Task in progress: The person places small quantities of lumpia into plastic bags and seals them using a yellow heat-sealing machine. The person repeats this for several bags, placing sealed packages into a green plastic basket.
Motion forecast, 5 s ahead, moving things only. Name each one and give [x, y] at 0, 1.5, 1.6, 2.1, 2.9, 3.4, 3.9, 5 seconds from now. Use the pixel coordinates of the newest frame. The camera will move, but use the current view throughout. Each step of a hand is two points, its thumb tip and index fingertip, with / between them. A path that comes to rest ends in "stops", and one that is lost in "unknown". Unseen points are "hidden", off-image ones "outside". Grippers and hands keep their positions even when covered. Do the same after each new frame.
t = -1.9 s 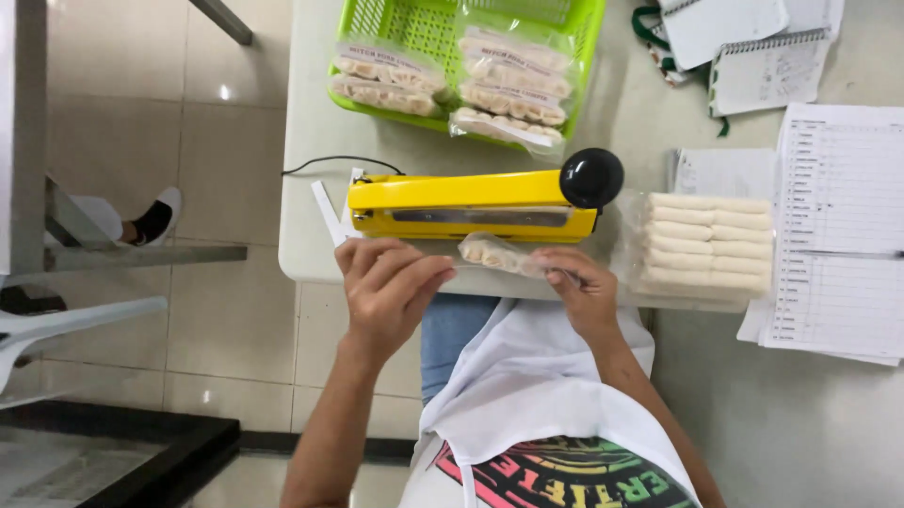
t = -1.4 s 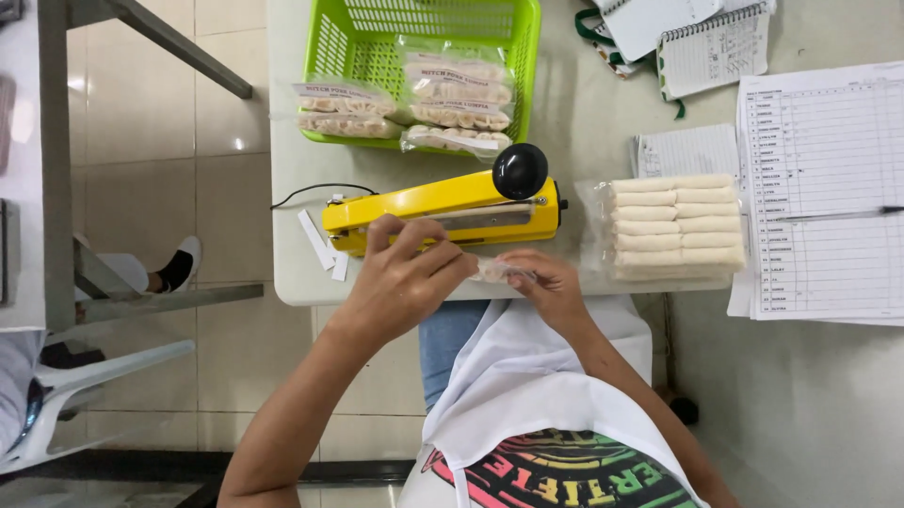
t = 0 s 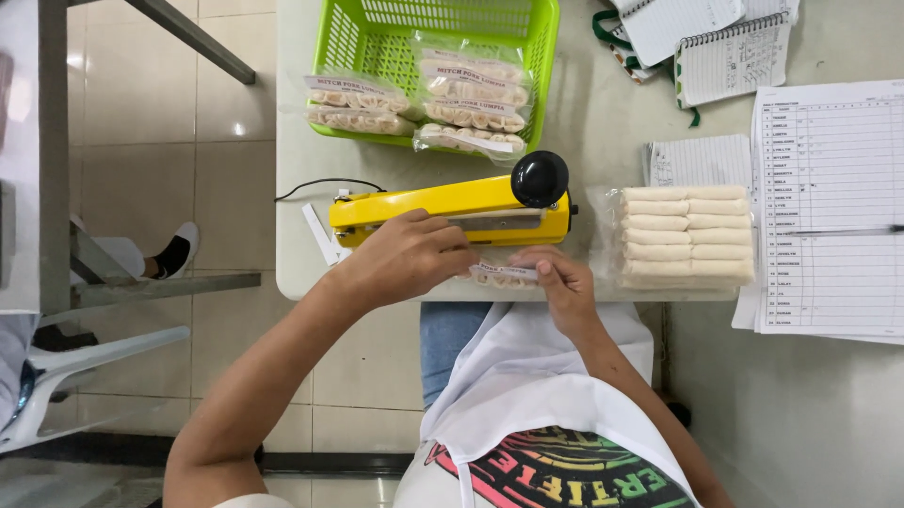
clear bag of lumpia: [504, 272] [477, 286] [474, 288] [475, 285] [453, 268] outside [363, 80] [362, 77]
clear bag of lumpia: [681, 233] [681, 233] [681, 233] [681, 233] [681, 233] [681, 233] [681, 229] [512, 288]
white paper label strip: [504, 270] [470, 221] [466, 223] [466, 222] [457, 219] outside hidden hidden
left hand: [466, 270]/[473, 263] [456, 247]/[459, 241] [455, 247]/[458, 238] [460, 254]/[453, 236] [453, 252]/[449, 249] [279, 5]/outside [309, 71]/[323, 63] [503, 299]/[508, 278]
right hand: [541, 261]/[515, 263] [487, 158]/[523, 172] [512, 161]/[543, 185] [542, 161]/[551, 191] [518, 199]/[546, 146] [608, 274]/[616, 264] [618, 252]/[614, 247] [532, 297]/[529, 277]

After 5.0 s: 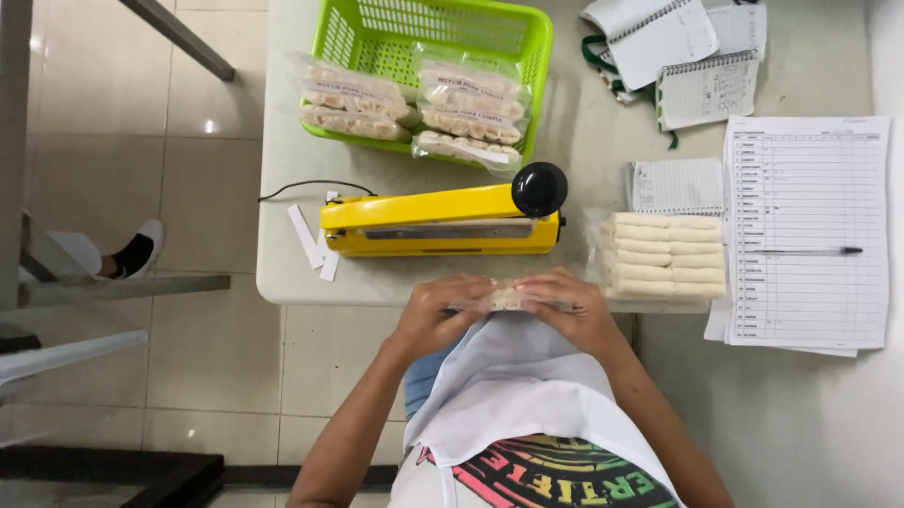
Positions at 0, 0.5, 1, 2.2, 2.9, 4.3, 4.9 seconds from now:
clear bag of lumpia: [504, 296] [504, 307] [593, 321] [458, 269] [460, 269] [477, 295] [465, 293]
white paper label strip: [305, 236] [305, 236] [305, 236] [305, 236] [305, 236] [305, 236] [353, 293]
left hand: [493, 307]/[498, 286] [483, 311]/[491, 302] [546, 365]/[551, 329] [455, 288]/[454, 275] [452, 280]/[456, 271] [317, 291]/[302, 262] [332, 299]/[326, 291]
right hand: [520, 306]/[517, 286] [538, 313]/[513, 303] [610, 313]/[601, 316] [502, 173]/[522, 190] [526, 179]/[529, 210] [503, 305]/[505, 289] [506, 297]/[498, 288]

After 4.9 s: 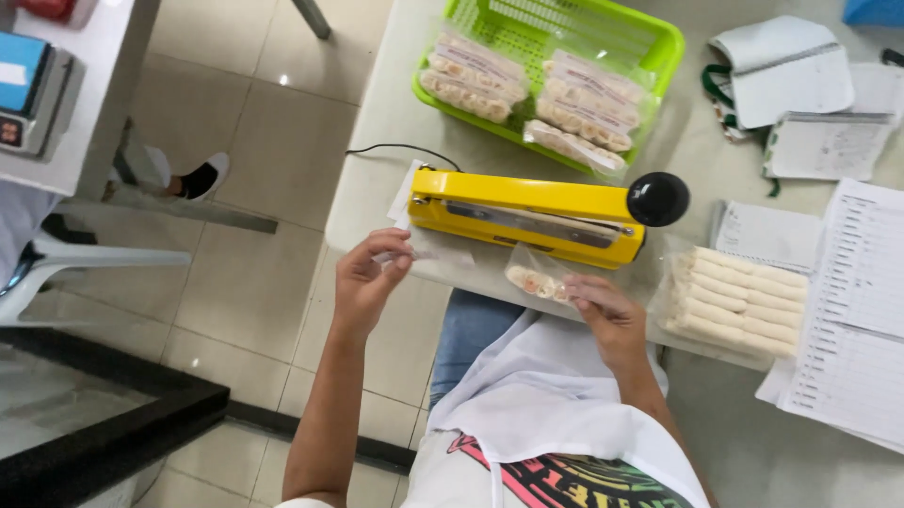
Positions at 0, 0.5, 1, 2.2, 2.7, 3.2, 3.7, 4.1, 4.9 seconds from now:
clear bag of lumpia: [551, 281] [556, 293] [566, 301] [555, 290] [541, 303] [524, 286] [517, 290] [514, 291] [526, 291]
white paper label strip: [428, 258] [573, 283] [585, 299] [561, 283] [558, 250] [543, 223] [539, 229] [536, 229] [542, 264]
left hand: [412, 257]/[409, 248] [558, 265]/[562, 260] [565, 289]/[571, 281] [552, 292]/[562, 262] [544, 297]/[538, 284] [530, 261]/[525, 256] [529, 264]/[523, 255] [527, 265]/[521, 256] [521, 303]/[526, 279]
right hand: [575, 298]/[569, 288] [577, 308]/[573, 298] [574, 308]/[575, 296] [625, 298]/[598, 285] [609, 240]/[602, 244] [682, 159]/[661, 176] [608, 190]/[622, 219] [616, 189]/[620, 221] [603, 289]/[648, 271]

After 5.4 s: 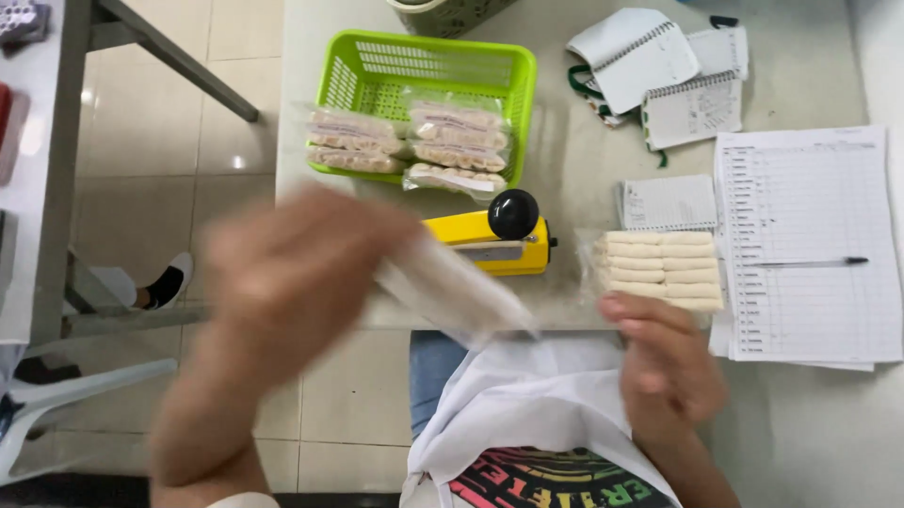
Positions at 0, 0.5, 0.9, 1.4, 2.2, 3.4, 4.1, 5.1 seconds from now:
clear bag of lumpia: [452, 289] [363, 49] [363, 112] [354, 105] stops
clear bag of lumpia: [657, 268] [657, 268] [657, 268] [674, 274] [664, 266] [646, 279] [568, 322] [507, 326]
left hand: [365, 232]/[409, 235] [306, 16]/[323, 35] [336, 99]/[352, 101] [666, 261]/[663, 233] [666, 254]/[653, 228] [592, 294]/[588, 299] [546, 361]/[538, 334] [490, 324]/[502, 318]
right hand: [640, 376]/[620, 327] [804, 387]/[770, 377] [805, 369]/[778, 362] [690, 237]/[710, 242] [674, 241]/[692, 256] [597, 242]/[596, 236] [615, 301]/[613, 300] [531, 321]/[520, 316]

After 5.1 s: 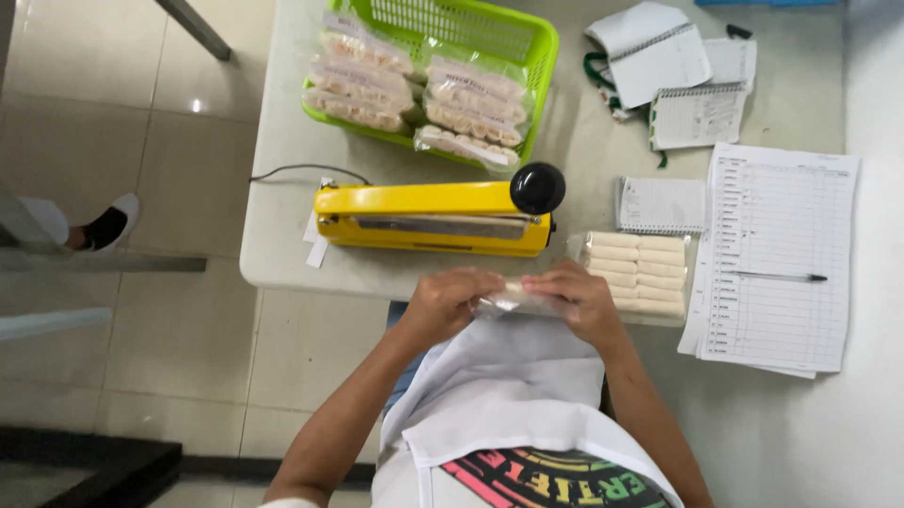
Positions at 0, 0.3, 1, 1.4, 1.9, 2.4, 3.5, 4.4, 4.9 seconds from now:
clear bag of lumpia: [511, 296] [525, 323] [456, 271] [454, 268] [454, 268] [452, 264] [483, 274] stops
white paper label strip: [316, 253] [316, 253] [316, 253] [316, 253] [316, 253] [316, 253] [320, 245] [315, 227] [321, 216]
left hand: [496, 292]/[509, 287] [498, 345]/[508, 285] [443, 280]/[440, 256] [441, 274]/[440, 250] [440, 273]/[439, 253] [440, 272]/[440, 252] [339, 294]/[323, 266] [337, 272]/[325, 240] [329, 252]/[316, 233]
right hand: [535, 294]/[526, 287] [553, 308]/[545, 306] [502, 200]/[515, 180] [511, 133]/[519, 152] [530, 177]/[533, 205] [533, 173]/[533, 197] [536, 274]/[531, 275] stops

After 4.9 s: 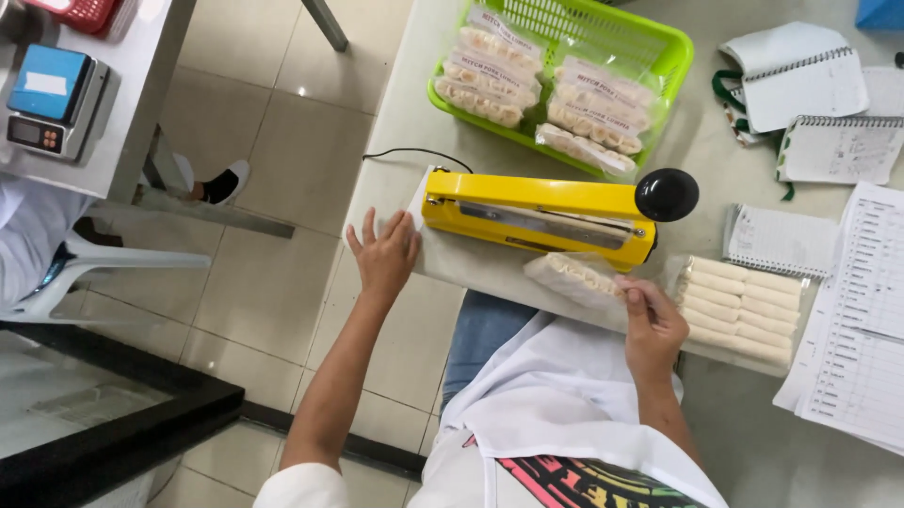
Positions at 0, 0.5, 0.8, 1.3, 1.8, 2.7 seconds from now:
clear bag of lumpia: [576, 278] [579, 280] [577, 280] [579, 277] [576, 277] [620, 282]
white paper label strip: [417, 202] [404, 192] [391, 194] [389, 184] [376, 235] [646, 279]
left hand: [419, 237]/[411, 217] [390, 213]/[386, 203] [389, 248]/[382, 222] [400, 219]/[392, 188] [373, 260]/[376, 255] [618, 259]/[636, 254]
right hand: [629, 287]/[621, 285] [632, 287]/[624, 286] [632, 287]/[623, 285] [633, 285]/[623, 285] [636, 282]/[625, 281] [636, 303]/[638, 292]

